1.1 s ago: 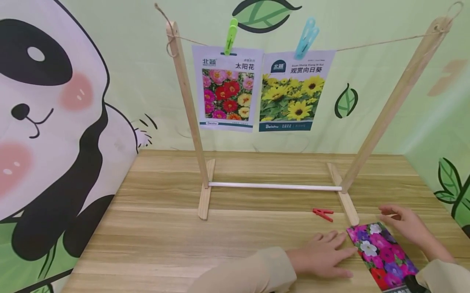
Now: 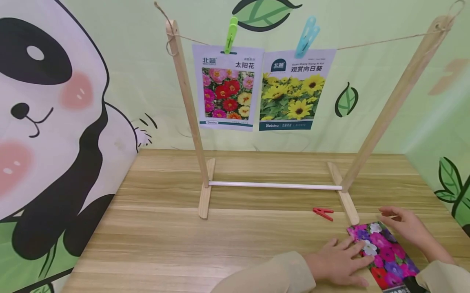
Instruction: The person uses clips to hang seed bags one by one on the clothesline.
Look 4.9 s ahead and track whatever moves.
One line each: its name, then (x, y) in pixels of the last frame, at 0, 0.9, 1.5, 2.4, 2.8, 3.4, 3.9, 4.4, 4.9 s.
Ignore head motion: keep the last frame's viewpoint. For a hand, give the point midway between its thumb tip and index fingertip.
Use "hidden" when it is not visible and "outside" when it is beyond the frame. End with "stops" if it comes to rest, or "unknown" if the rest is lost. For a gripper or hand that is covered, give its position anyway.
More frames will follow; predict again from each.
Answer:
purple and pink petunia seed packet: (384, 259) (383, 259) (371, 262) (351, 264) (344, 264) stops
left hand: (360, 262) (353, 264) (342, 263) (318, 254) (312, 252) (311, 238) (314, 228) (314, 225) (311, 221)
right hand: (367, 206) (368, 206) (367, 206) (361, 203) (358, 202) (352, 201) (343, 200) (334, 202) (328, 205)

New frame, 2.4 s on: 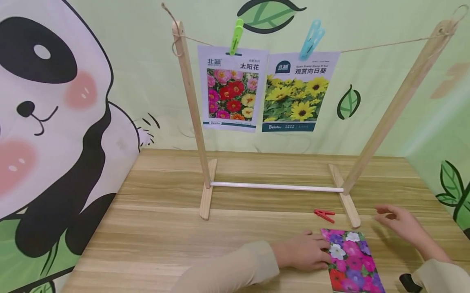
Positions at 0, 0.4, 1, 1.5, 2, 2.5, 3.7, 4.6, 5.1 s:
left hand: (319, 256) (313, 253) (313, 240) (315, 230) (316, 227) stops
right hand: (363, 205) (360, 205) (353, 203) (344, 202) (336, 204) (329, 207) (319, 212) (320, 212) (322, 208)

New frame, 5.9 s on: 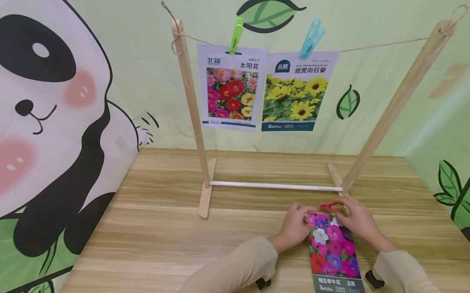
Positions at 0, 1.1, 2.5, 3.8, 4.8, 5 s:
purple and pink petunia seed packet: (334, 253) (329, 248) (322, 243) (318, 226) (316, 214) (316, 211)
red clothespin: (329, 207) (337, 198) (337, 188) (339, 173) (340, 160) (341, 157)
left hand: (305, 214) (302, 209) (300, 204) (294, 189) (292, 176) (291, 174)
right hand: (323, 203) (327, 195) (328, 183) (330, 171) (330, 155) (331, 153)

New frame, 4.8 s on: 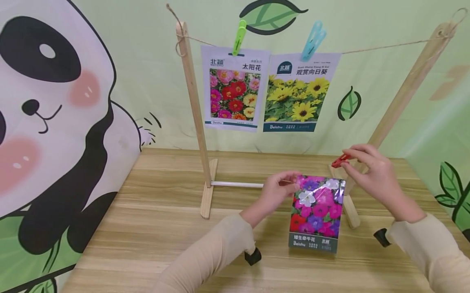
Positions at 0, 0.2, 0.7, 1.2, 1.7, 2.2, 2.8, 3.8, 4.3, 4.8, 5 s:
purple and pink petunia seed packet: (317, 214) (317, 212) (317, 203) (319, 195) (320, 189) (322, 183) (324, 176) (330, 162) (332, 156) (335, 151) (337, 148)
red clothespin: (342, 160) (342, 158) (344, 150) (346, 142) (347, 136) (348, 130) (353, 122) (360, 108) (363, 100) (365, 94) (366, 90)
left hand: (293, 177) (293, 175) (293, 168) (294, 160) (295, 155) (297, 150) (299, 144) (304, 131) (306, 125) (309, 119) (310, 117)
right hand: (331, 156) (332, 154) (334, 147) (337, 140) (338, 135) (340, 128) (343, 117) (352, 106) (355, 98) (357, 90) (358, 87)

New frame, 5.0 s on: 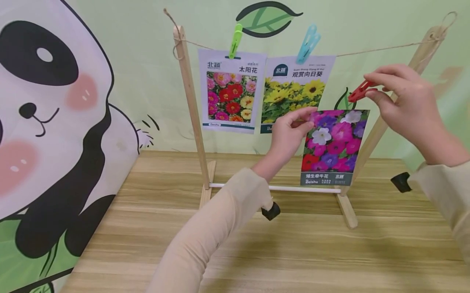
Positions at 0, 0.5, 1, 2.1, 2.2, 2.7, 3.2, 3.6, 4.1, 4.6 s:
purple and pink petunia seed packet: (333, 149) (335, 141) (336, 132) (341, 121) (342, 120) (344, 120) (345, 118) (348, 115) (353, 112) (355, 108)
red clothespin: (361, 91) (365, 82) (370, 75) (379, 59) (380, 58) (382, 56) (386, 52) (388, 49) (391, 44) (392, 39)
left hand: (306, 118) (308, 110) (308, 102) (313, 90) (315, 90) (315, 90) (316, 89) (319, 86) (324, 82) (327, 78)
right hand: (353, 89) (359, 80) (363, 72) (374, 55) (375, 54) (377, 51) (383, 46) (385, 42) (388, 36) (389, 28)

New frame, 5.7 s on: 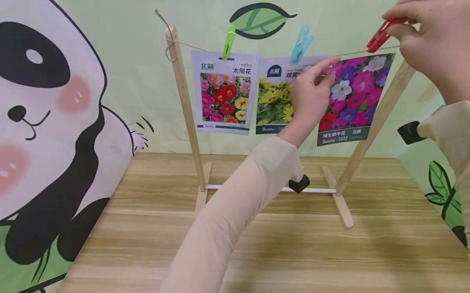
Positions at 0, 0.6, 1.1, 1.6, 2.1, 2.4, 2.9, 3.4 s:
red clothespin: (380, 37) (379, 38) (378, 42) (377, 46) (376, 48) (376, 47) (375, 44) (376, 43)
right hand: (377, 29) (374, 32) (373, 36) (373, 40) (372, 40) (369, 40) stops

